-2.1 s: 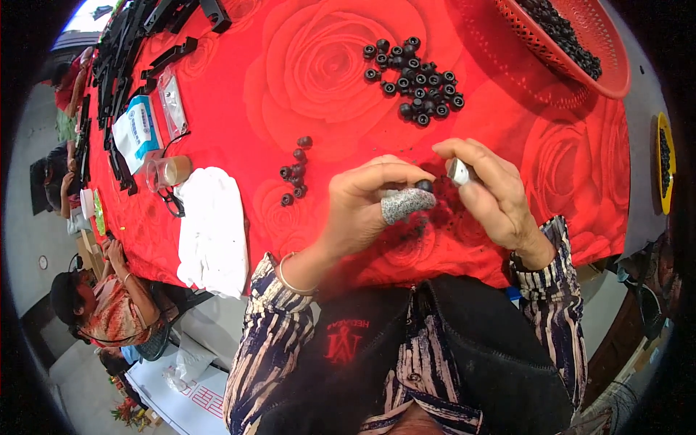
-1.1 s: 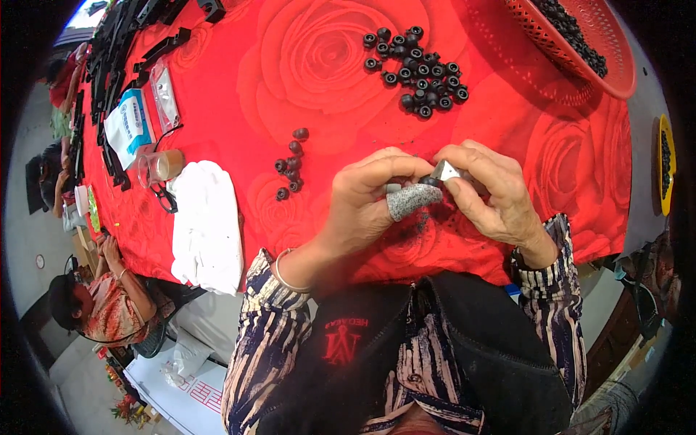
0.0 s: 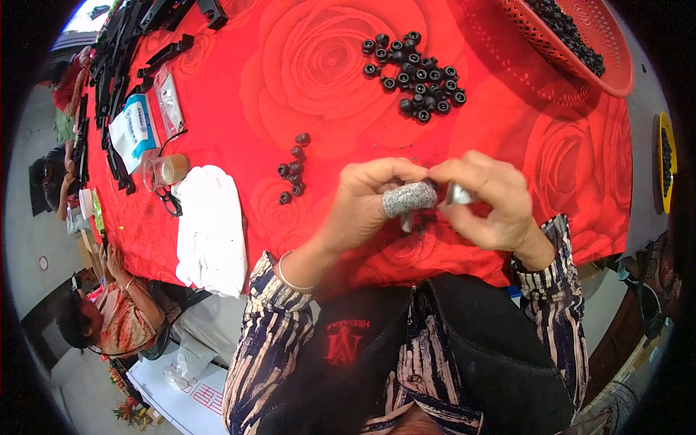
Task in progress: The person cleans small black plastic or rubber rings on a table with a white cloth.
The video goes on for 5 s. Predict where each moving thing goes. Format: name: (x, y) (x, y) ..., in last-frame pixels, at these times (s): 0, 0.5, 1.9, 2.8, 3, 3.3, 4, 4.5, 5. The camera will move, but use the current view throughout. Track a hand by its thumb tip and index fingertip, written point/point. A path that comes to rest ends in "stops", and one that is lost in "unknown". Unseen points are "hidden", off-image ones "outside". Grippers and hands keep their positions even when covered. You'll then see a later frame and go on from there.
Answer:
small metal trimming blade: (458, 194) (460, 216) (477, 187) (461, 149) (465, 142) (463, 138) (464, 126) (496, 119) (491, 110)
handful of small black caps: (294, 171) (294, 171) hidden (281, 227) (283, 238) (291, 250) hidden hidden hidden
left hand: (424, 191)/(430, 181) (417, 191)/(434, 187) (357, 129)/(346, 120) (295, 215)/(288, 207) (303, 224)/(291, 218) (311, 237)/(298, 232) (272, 277)/(266, 274) (311, 263)/(295, 260) (429, 61)/(397, 17)
right hand: (449, 202)/(436, 174) (435, 207)/(443, 188) (455, 175)/(452, 165) (444, 147)/(438, 138) (448, 138)/(444, 129) (445, 136)/(442, 128) (444, 125)/(442, 115) (467, 113)/(463, 114) (463, 106)/(454, 111)

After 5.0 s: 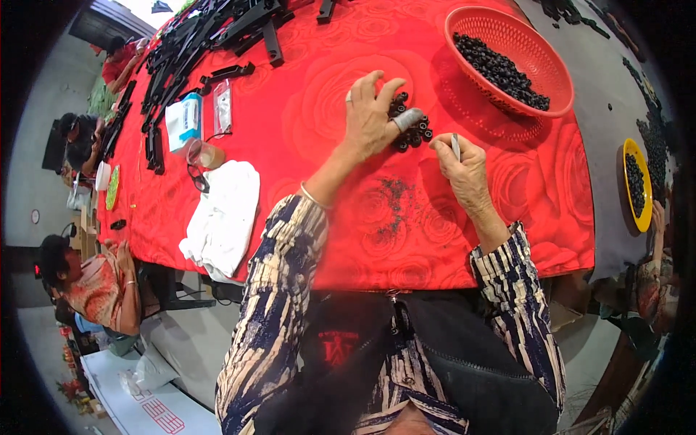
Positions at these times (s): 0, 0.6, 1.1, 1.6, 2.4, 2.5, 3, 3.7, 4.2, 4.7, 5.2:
small metal trimming blade: (456, 147) (440, 159) (433, 168) (423, 199) (416, 225) (416, 220) (412, 226) (411, 188) (405, 194) stops
pile of small black caps: (411, 123) (411, 138) (405, 141) stops
small black plastic cap: hidden hidden (389, 172) (400, 195) (395, 216) (397, 209) (394, 211) (392, 203) stops
left hand: (415, 114)/(398, 82) (398, 166)/(393, 132) (380, 182)/(380, 164) (389, 197)/(394, 188) (389, 214)/(397, 203) (392, 211)/(401, 208) (388, 210)/(398, 207) (387, 211)/(393, 196) stops
right hand: (435, 144)/(430, 149) (423, 153)/(423, 154) (422, 164)/(422, 158) (414, 197)/(406, 179) (400, 230)/(390, 203) (400, 221)/(392, 192) (399, 222)/(391, 188) (415, 199)/(405, 180) (414, 202)/(404, 184) stops

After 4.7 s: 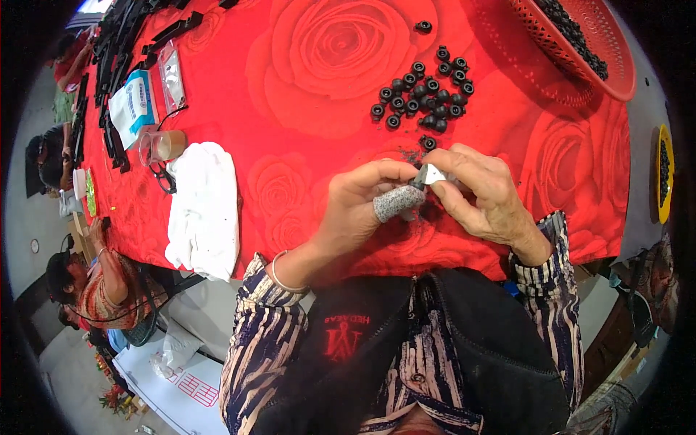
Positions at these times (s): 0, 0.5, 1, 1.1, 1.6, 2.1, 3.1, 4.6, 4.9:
small metal trimming blade: (431, 175) (429, 173) (428, 173) (430, 176) (434, 201) (438, 196) (428, 234) (453, 236) (440, 181)
small black plastic cap: (418, 186) (417, 183) (416, 179) (415, 176) (418, 195) (409, 184) (320, 155) stops
small black plastic cap: (427, 142) (427, 142) (427, 142) (427, 142) (427, 142) (427, 142) (409, 213) (419, 203) (411, 192)
left hand: (412, 194)/(419, 174) (412, 194)/(418, 174) (415, 196)/(418, 173) (414, 191)/(414, 166) (412, 187)/(421, 177) (401, 186)/(412, 177) (404, 212)/(404, 212) (412, 207)/(420, 190) (409, 209)/(413, 182)
right hand: (440, 185)/(432, 167) (443, 181)/(429, 161) (437, 183)/(430, 168) (435, 187)/(430, 170) (430, 211)/(415, 168) (440, 203)/(430, 172) (414, 230)/(413, 204) (427, 214)/(423, 192) (443, 193)/(432, 168)

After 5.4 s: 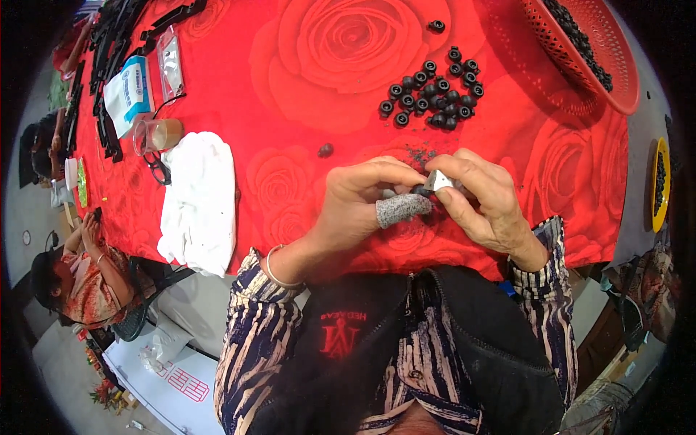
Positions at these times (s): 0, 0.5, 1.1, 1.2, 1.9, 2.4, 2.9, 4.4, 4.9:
small metal trimming blade: (438, 182) (436, 179) (435, 179) (435, 180) (444, 180) (434, 179) (436, 177) (457, 228) (444, 184)
small black plastic cap: (421, 191) (421, 187) (421, 187) (420, 186) (421, 183) (423, 183) (425, 184) (427, 208) (310, 133)
left hand: (419, 208)/(424, 182) (418, 202)/(423, 176) (418, 201)/(422, 179) (420, 200)/(423, 179) (415, 191)/(421, 176) (415, 193)/(421, 171) (417, 195)/(422, 172) (419, 199)/(423, 195) (326, 134)/(313, 129)
right hand: (442, 191)/(435, 168) (441, 190)/(434, 171) (442, 189)/(435, 170) (441, 190)/(435, 171) (443, 189)/(439, 172) (437, 190)/(434, 171) (441, 187)/(438, 171) (428, 213)/(436, 193) (436, 183)/(437, 168)

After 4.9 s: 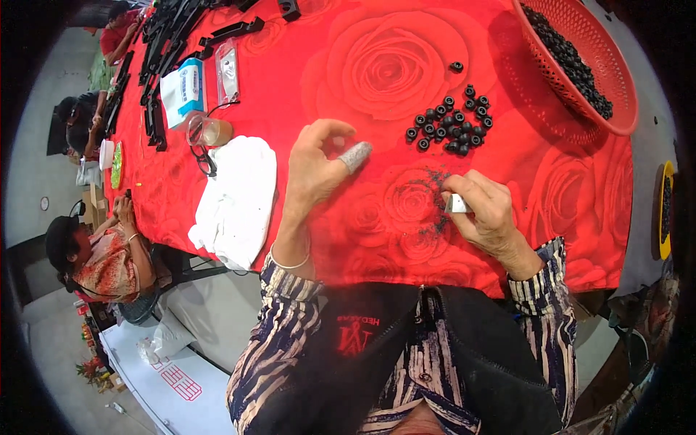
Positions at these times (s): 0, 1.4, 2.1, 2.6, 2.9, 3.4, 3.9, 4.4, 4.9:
small metal trimming blade: (457, 203) (474, 206) (473, 217) (471, 238) (470, 241) (479, 190) (461, 191) stops
small black plastic cap: (412, 134) (432, 160) (447, 211) (448, 207) (448, 205) (446, 197) (445, 193) stops
left hand: (360, 153)/(350, 148) (427, 170)/(425, 153) (437, 208)/(449, 208) (439, 211)/(450, 204) (439, 208)/(450, 202) (440, 207)/(449, 192) stops
right hand: (450, 203)/(450, 188) (453, 203)/(457, 185) (451, 226)/(446, 202) (449, 220)/(452, 201) (448, 223)/(453, 201) (470, 212)/(467, 172) (463, 200)/(459, 178) stops

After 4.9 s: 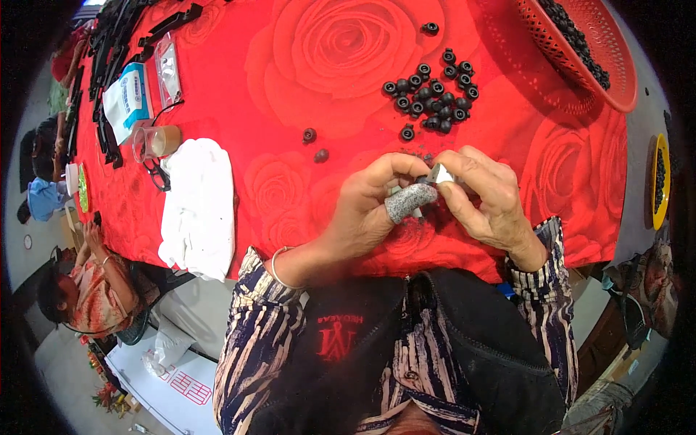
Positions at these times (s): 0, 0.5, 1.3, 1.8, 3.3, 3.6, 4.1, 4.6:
small metal trimming blade: (440, 174) (444, 170) (438, 176) (450, 209) (457, 154) (459, 156) (443, 198) (445, 216)
small black plastic cap: (424, 181) (425, 180) (426, 177) (433, 196) hidden (332, 125) stops
small black plastic cap: (407, 134) (407, 134) (407, 134) (407, 134) hidden (409, 135) (431, 191) (433, 203)
left hand: (425, 194)/(428, 173) (424, 194)/(427, 166) (425, 187)/(427, 172) (422, 193)/(435, 190) (396, 137)/(403, 124) (409, 144)/(413, 120) (422, 186)/(437, 182) (428, 205)/(438, 204)
right hand: (445, 186)/(441, 165) (447, 180)/(445, 160) (441, 188)/(438, 169) (440, 207)/(435, 183) (448, 159)/(450, 139) (451, 161)/(452, 140) (437, 200)/(429, 176) (431, 217)/(429, 180)

